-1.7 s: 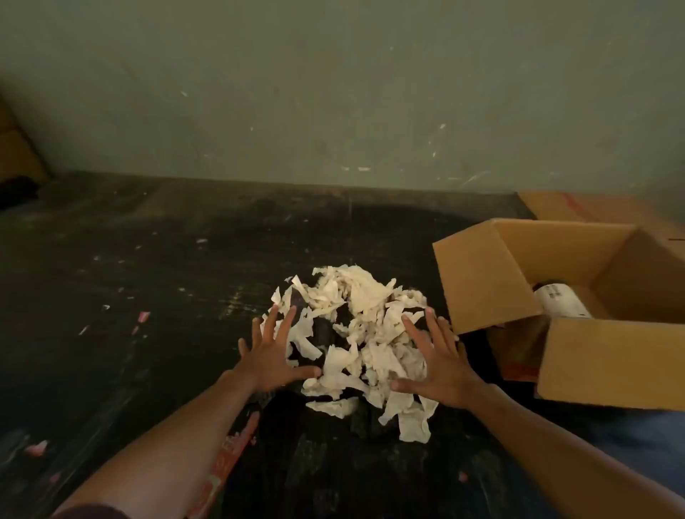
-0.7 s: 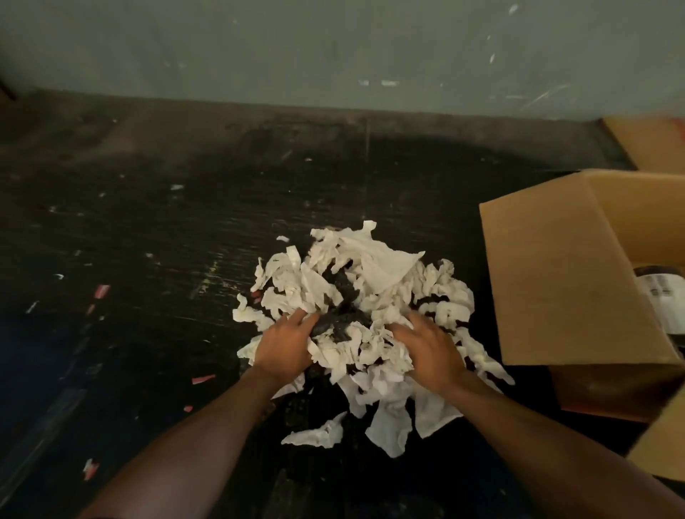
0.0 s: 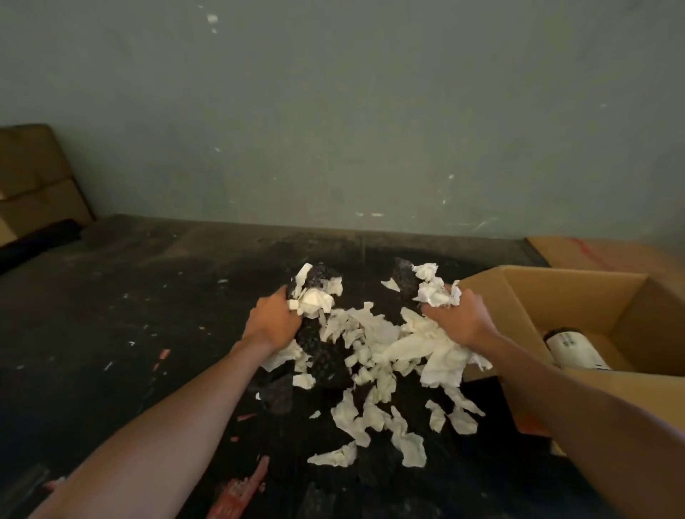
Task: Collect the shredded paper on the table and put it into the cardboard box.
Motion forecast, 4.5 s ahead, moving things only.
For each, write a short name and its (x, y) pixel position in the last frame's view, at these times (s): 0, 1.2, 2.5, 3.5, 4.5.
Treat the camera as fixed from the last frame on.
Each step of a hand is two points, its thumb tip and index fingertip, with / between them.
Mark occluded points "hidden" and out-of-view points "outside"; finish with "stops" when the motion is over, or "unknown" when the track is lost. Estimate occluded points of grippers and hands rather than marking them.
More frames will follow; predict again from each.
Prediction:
handful of white and black shredded paper: (308, 305) (431, 200) (662, 240) (654, 267) (662, 326)
handful of white and black shredded paper: (433, 316) (625, 290) outside outside outside
left hand: (303, 302)/(298, 295) (400, 209)/(386, 188) outside/(657, 187) outside/(651, 263) (682, 278)/(658, 247)
right hand: (424, 307)/(431, 312) (598, 270)/(629, 295) outside outside outside

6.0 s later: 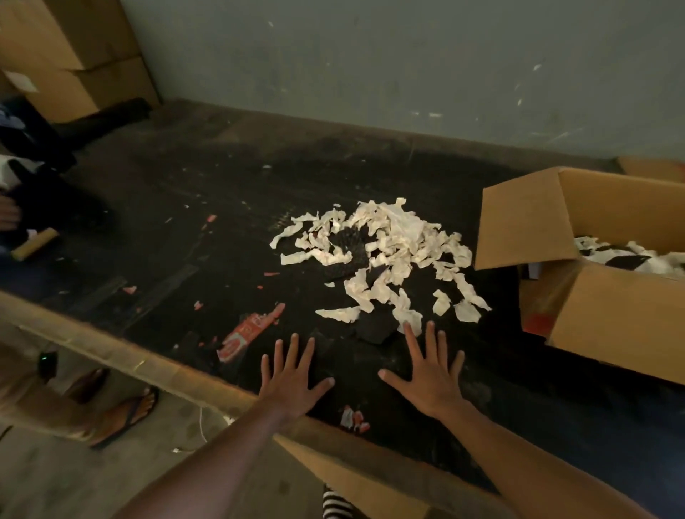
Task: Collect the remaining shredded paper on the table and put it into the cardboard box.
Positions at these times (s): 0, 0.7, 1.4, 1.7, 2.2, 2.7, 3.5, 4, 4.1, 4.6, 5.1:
handful of black and white shredded paper: (342, 244) (342, 244) (208, 332) (239, 358) (231, 326) (236, 297) (234, 291) (229, 277) (222, 277) (203, 247) (157, 257)
handful of white shredded paper: (405, 235) (405, 235) (280, 336) (309, 364) (257, 316) (279, 313) (307, 305) (329, 296) (328, 299) (330, 268) (311, 268)
left hand: (334, 375)/(310, 334) (148, 412)/(122, 385) (192, 346)/(177, 332) (236, 336)/(234, 333) (233, 369)/(257, 320) (253, 326)/(254, 311) (252, 309)/(249, 311) (250, 295)/(248, 300) (245, 295)/(242, 300) (230, 252)/(230, 257) (202, 243)/(207, 248)
right hand: (378, 370)/(407, 319) (316, 372)/(342, 348) (303, 327)/(316, 326) (321, 316)/(336, 324) (241, 359)/(261, 324) (276, 342)/(284, 321) (306, 311)/(306, 315) (327, 299)/(330, 303) (328, 302)/(329, 307) (328, 268)/(332, 281) (304, 273)/(312, 282)

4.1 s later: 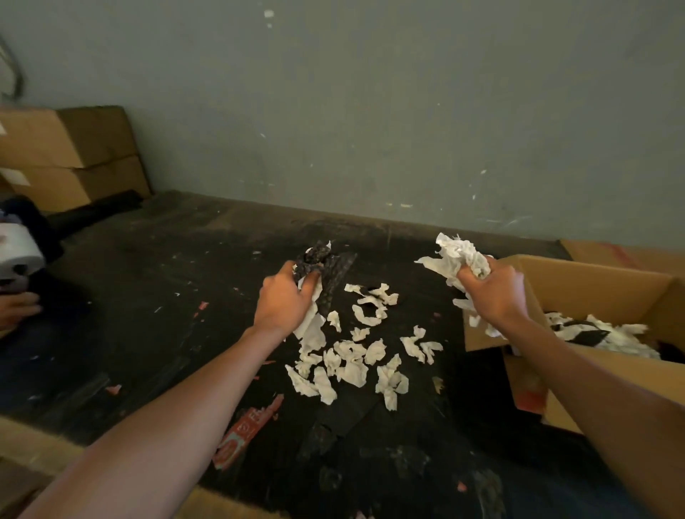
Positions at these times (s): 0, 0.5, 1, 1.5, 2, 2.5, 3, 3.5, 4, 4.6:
handful of black and white shredded paper: (314, 272) (321, 272) hidden hidden hidden outside outside stops
handful of white shredded paper: (460, 262) (529, 231) outside outside outside outside outside outside outside outside
left hand: (318, 267)/(310, 270) (322, 215)/(311, 219) (466, 343)/(378, 288) unknown
right hand: (460, 267)/(467, 278) (535, 233)/(548, 263) outside outside outside outside outside outside outside outside

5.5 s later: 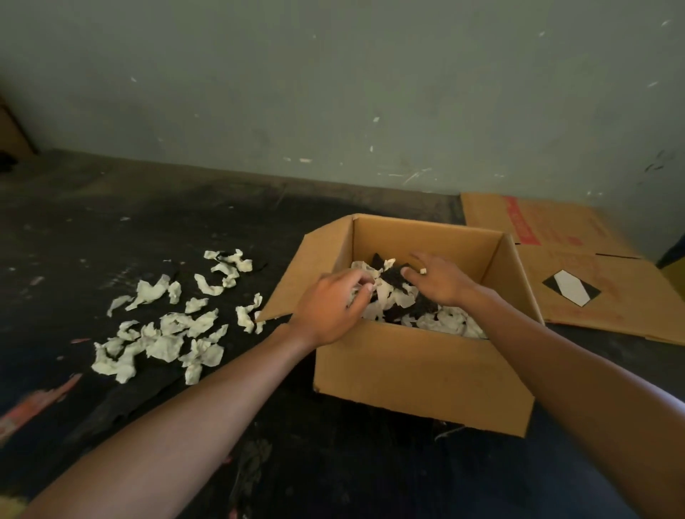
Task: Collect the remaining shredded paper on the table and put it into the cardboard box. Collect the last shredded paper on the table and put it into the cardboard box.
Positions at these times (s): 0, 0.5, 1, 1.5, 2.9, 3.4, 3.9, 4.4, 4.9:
black scrap: (398, 276) (480, 233) (480, 233) hidden hidden hidden hidden hidden hidden
small handful of shredded paper: (144, 326) (144, 326) (144, 326) (144, 326) (32, 328) (73, 304) (43, 304) (56, 312) (81, 306)
small handful of shredded paper: (203, 332) (203, 332) (203, 332) (203, 332) (139, 328) (126, 304) (106, 304) (127, 311) (135, 301)
left hand: (371, 283)/(375, 282) (316, 270)/(305, 250) (260, 312)/(217, 276) (73, 376)/(23, 336) (37, 347)/(30, 316) (62, 264)/(49, 251) (49, 321)/(70, 272) (68, 316)/(84, 293) (77, 308)/(78, 309)
right hand: (402, 268)/(411, 252) (370, 247)/(372, 218) (301, 310)/(317, 252) (99, 362)/(119, 305) (85, 273)/(106, 273) (140, 255)/(168, 244) (81, 327)/(83, 285) (112, 324)/(110, 302) (126, 308)/(128, 315)

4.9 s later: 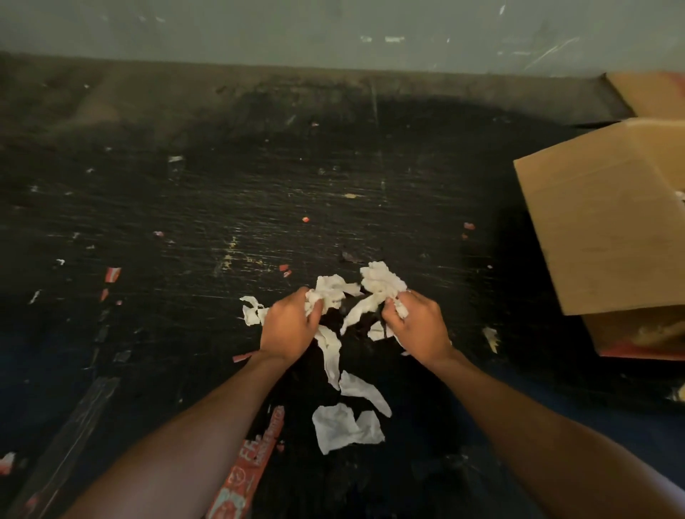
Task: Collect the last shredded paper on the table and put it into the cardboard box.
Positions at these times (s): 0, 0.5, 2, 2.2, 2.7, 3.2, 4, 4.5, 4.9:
small handful of shredded paper: (324, 296) (312, 302) (501, 251) (631, 294) outside outside hidden hidden hidden
small handful of shredded paper: (382, 289) (416, 288) outside outside outside outside hidden hidden hidden
left hand: (319, 299)/(309, 296) (309, 301)/(315, 318) (581, 291)/(554, 326) outside outside outside outside outside/(629, 259) outside/(621, 328)
right hand: (388, 302)/(391, 311) (420, 300)/(416, 313) outside outside outside outside outside outside outside

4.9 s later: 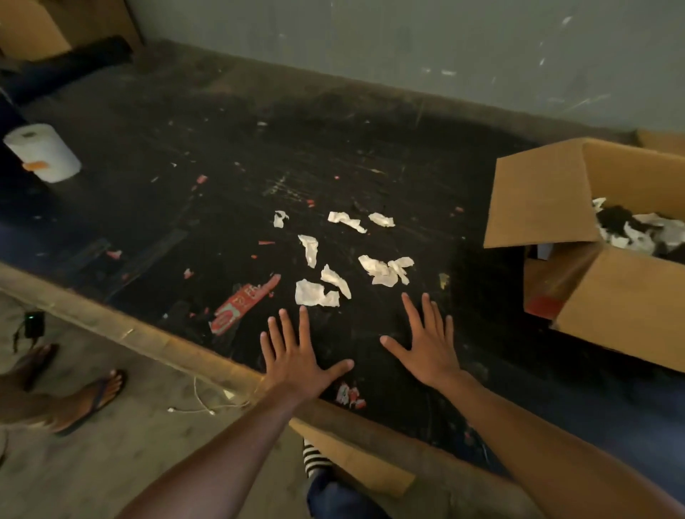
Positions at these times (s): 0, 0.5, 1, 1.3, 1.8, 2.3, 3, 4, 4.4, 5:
small wad of white paper scraps: (316, 274) (316, 274) (210, 382) (215, 356) (215, 362) (227, 365) (258, 355) (416, 301) stops
small wad of white paper scraps: (385, 270) (385, 270) (263, 360) (256, 343) (278, 356) (293, 363) (305, 387) (488, 301) (494, 303) (494, 303)
left hand: (353, 357)/(298, 305) (247, 443)/(217, 364) (195, 393)/(207, 371) (200, 352)/(204, 338) (198, 355)/(203, 344) (200, 355)/(202, 349) (199, 349)/(207, 343) (418, 321)/(406, 290) (443, 360)/(431, 328) (484, 309)/(457, 322)
right hand: (381, 336)/(406, 291) (252, 384)/(269, 321) (230, 349)/(238, 342) (232, 326)/(243, 332) (259, 334)/(262, 344) (273, 339)/(273, 349) (270, 358)/(265, 380) (470, 305)/(491, 302) (466, 355)/(485, 328) (499, 326)/(496, 326)

